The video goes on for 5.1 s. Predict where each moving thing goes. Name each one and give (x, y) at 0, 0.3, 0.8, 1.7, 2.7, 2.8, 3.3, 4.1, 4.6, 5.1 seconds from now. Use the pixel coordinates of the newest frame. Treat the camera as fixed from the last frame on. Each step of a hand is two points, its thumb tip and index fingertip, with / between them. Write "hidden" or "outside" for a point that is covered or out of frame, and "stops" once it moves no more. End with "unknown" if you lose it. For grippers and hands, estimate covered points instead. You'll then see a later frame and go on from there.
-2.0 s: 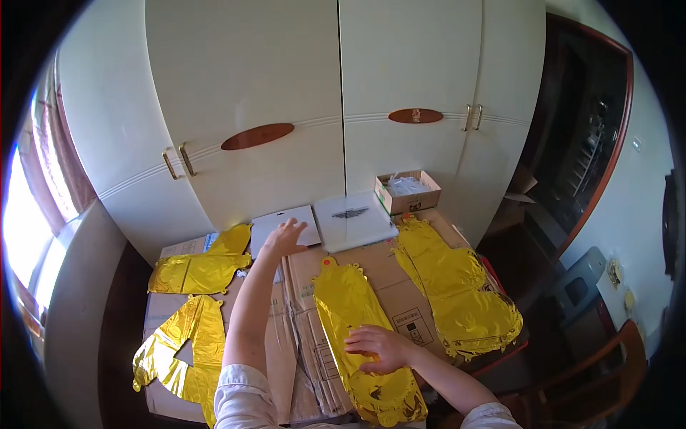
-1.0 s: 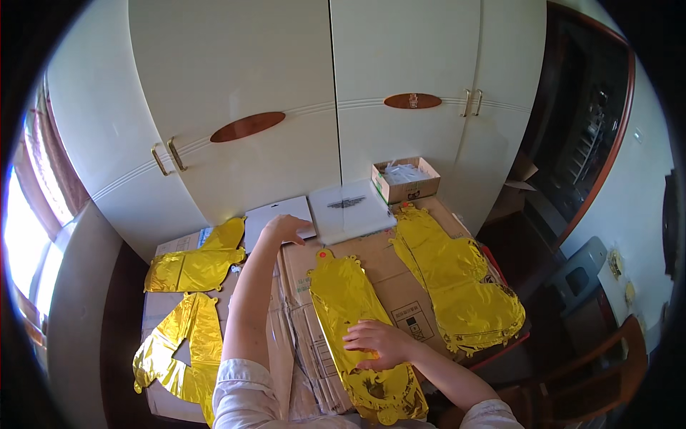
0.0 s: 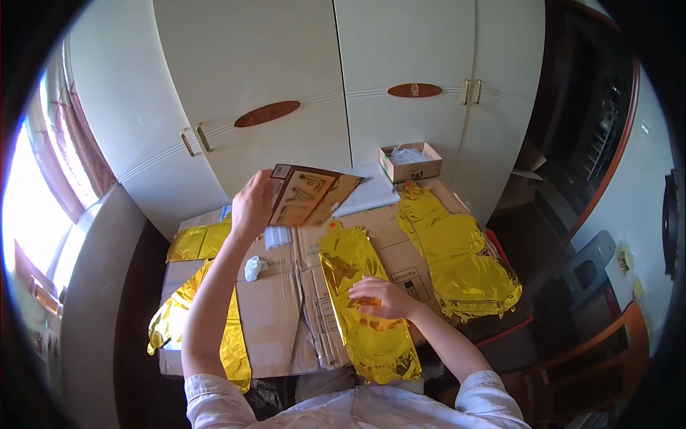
printed FALL packaging card: (309, 196) (320, 269) (356, 287) hidden (352, 289) stops
gold foil letter balloon bundle: (364, 300) (364, 300) (364, 300) (364, 300) (367, 289) (366, 289) (365, 288) (358, 281) stops
left hand: (271, 181)/(269, 174) (311, 213)/(314, 206) (371, 279)/(379, 250) unknown
right hand: (360, 310)/(353, 296) (383, 275)/(392, 244) (390, 277)/(391, 257) (412, 350)/(394, 344) (374, 274)/(378, 271) (376, 279)/(377, 267) (379, 302)/(380, 269) (377, 298)/(374, 262) (375, 296)/(380, 271) (373, 293)/(376, 257)

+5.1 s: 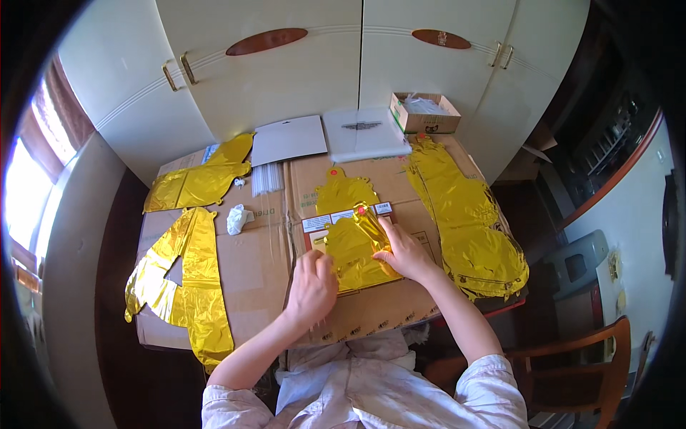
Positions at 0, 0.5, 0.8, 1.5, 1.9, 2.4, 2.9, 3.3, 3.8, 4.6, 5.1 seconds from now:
printed FALL packaging card: (352, 249) (352, 249) (352, 249) (352, 249) (352, 249) (352, 249) (352, 249) (352, 249) (350, 254) (352, 295) (351, 294)
gold foil letter balloon bundle: (353, 237) (355, 237) (354, 238) (355, 234) (356, 233) (356, 234) (354, 233) (354, 231) (355, 234) (355, 275) (354, 275)
left hand: (337, 276)/(331, 263) (388, 321)/(389, 278) (383, 321)/(386, 278) unknown
right hand: (374, 255)/(382, 215) (375, 256)/(379, 216) (374, 256)/(379, 216) (392, 279)/(394, 221) (387, 260)/(389, 210) (369, 219)/(375, 186) (371, 264)/(365, 254) (360, 272)/(343, 250) (340, 221)/(337, 196) (340, 261)/(337, 233) (340, 260)/(337, 233)

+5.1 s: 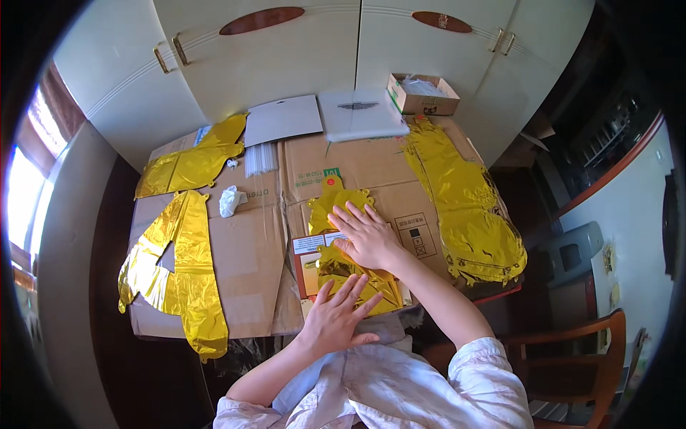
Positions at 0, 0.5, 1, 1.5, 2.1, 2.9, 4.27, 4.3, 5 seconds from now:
printed FALL packaging card: (348, 277) (350, 274) (350, 274) (350, 274) (350, 274) (412, 200) (366, 310) (365, 307) (362, 314)
gold foil letter balloon bundle: (350, 257) (338, 243) (340, 241) (349, 250) (351, 259) (379, 262) (347, 252) stops
left hand: (380, 335)/(381, 292) (380, 339)/(382, 293) (378, 339)/(381, 292) (365, 335)/(348, 287) (387, 344)/(385, 306) (381, 347)/(381, 307) (376, 339)/(380, 315) (376, 339)/(379, 316) (357, 375)/(375, 360)
right hand: (336, 242)/(333, 213) (391, 313)/(381, 249) (386, 298)/(385, 245) (383, 286)/(383, 245) (406, 268)/(409, 241) (447, 211)/(458, 192) (413, 302)/(404, 283) (412, 298)/(403, 280) (417, 310)/(410, 288)

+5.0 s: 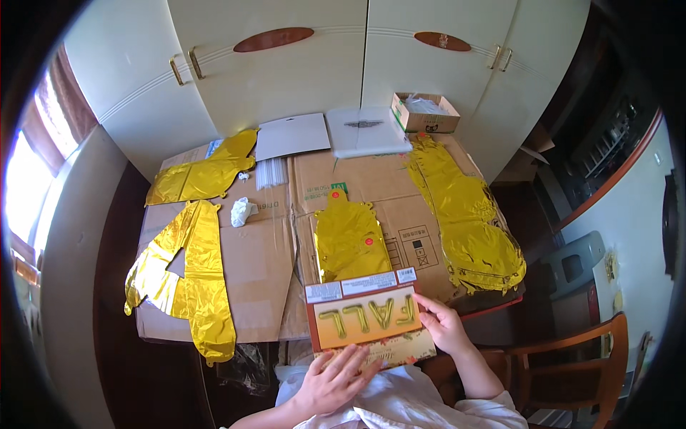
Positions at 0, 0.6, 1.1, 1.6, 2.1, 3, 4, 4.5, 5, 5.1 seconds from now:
printed FALL packaging card: (368, 320) (365, 310) (359, 298) stops
gold foil letter balloon bundle: (353, 256) (353, 256) (353, 256) (353, 256) (349, 241) (347, 234) (352, 262) (356, 283) (363, 280) (366, 279)
left hand: (362, 379)/(379, 364) (351, 356)/(367, 339) (353, 344)/(366, 326) (370, 336)/(368, 305) (369, 328)/(363, 293) (370, 326)/(364, 290) (371, 325)/(364, 289) (365, 331)/(357, 297) (327, 315)/(327, 304) (323, 303)/(324, 291)
right hand: (420, 317)/(413, 297) (412, 306)/(413, 286) (376, 297)/(374, 277) (376, 292)/(374, 276) (367, 242)/(377, 217) (368, 237)/(373, 236) (376, 260)/(370, 252) (388, 284)/(375, 280) (379, 300)/(375, 281) (379, 301)/(376, 281)

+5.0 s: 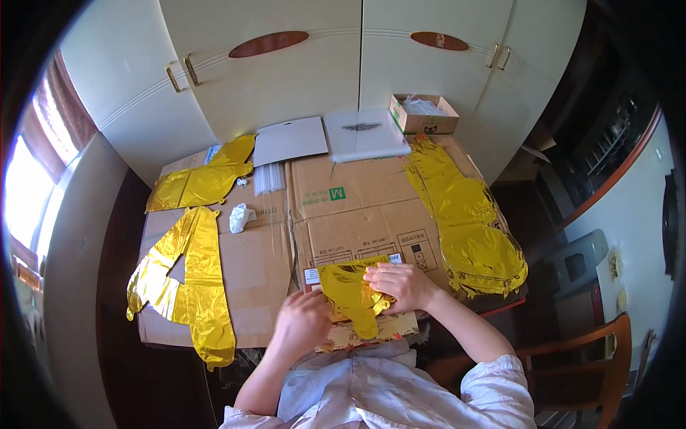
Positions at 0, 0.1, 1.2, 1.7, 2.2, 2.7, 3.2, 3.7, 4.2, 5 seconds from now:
printed FALL packaging card: (360, 304) (361, 303) (360, 307) (360, 307) (360, 307) (360, 307) (360, 304) (377, 308) (493, 240) (459, 244)
gold foil letter balloon bundle: (355, 290) (356, 289) (362, 295) (354, 293) (357, 300) stops
left hand: (326, 320)/(326, 309) (322, 308)/(323, 296) (360, 296)/(356, 262) (334, 291)/(326, 257) (378, 284)/(385, 251) (379, 288)/(393, 265) (381, 292)/(397, 270) (380, 286)/(393, 261) (381, 293)/(394, 265) (382, 303)/(397, 275)
right hand: (378, 305)/(374, 286) (379, 306)/(375, 286) (363, 292)/(372, 257) (363, 294)/(376, 255) (366, 294)/(378, 261) (386, 346)/(388, 307) (395, 337)/(392, 328) (417, 324)/(413, 322) (532, 282)/(530, 274) (428, 313)/(427, 301)

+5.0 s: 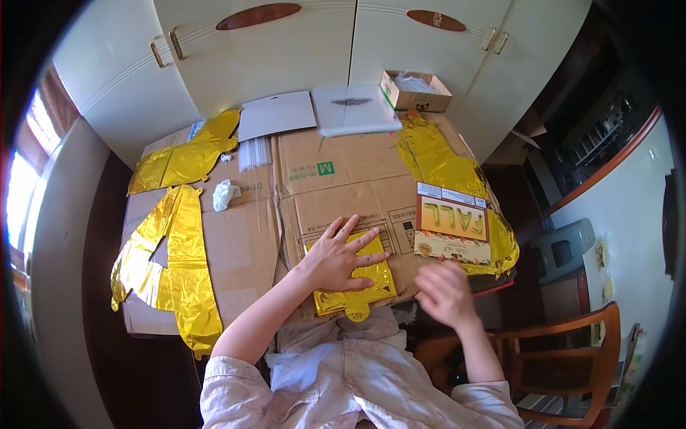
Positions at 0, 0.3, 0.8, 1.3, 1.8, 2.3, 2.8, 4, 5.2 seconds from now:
left hand: (373, 283)/(388, 254) (373, 275)/(387, 246) (373, 265)/(384, 234) unknown
right hand: (421, 293)/(420, 281) (369, 317)/(364, 304) (366, 304)/(364, 288) (354, 283)/(358, 268) (361, 276)/(361, 262) (355, 293)/(355, 283) (350, 292)/(346, 281) (350, 322)/(356, 292) (355, 313)/(360, 283)

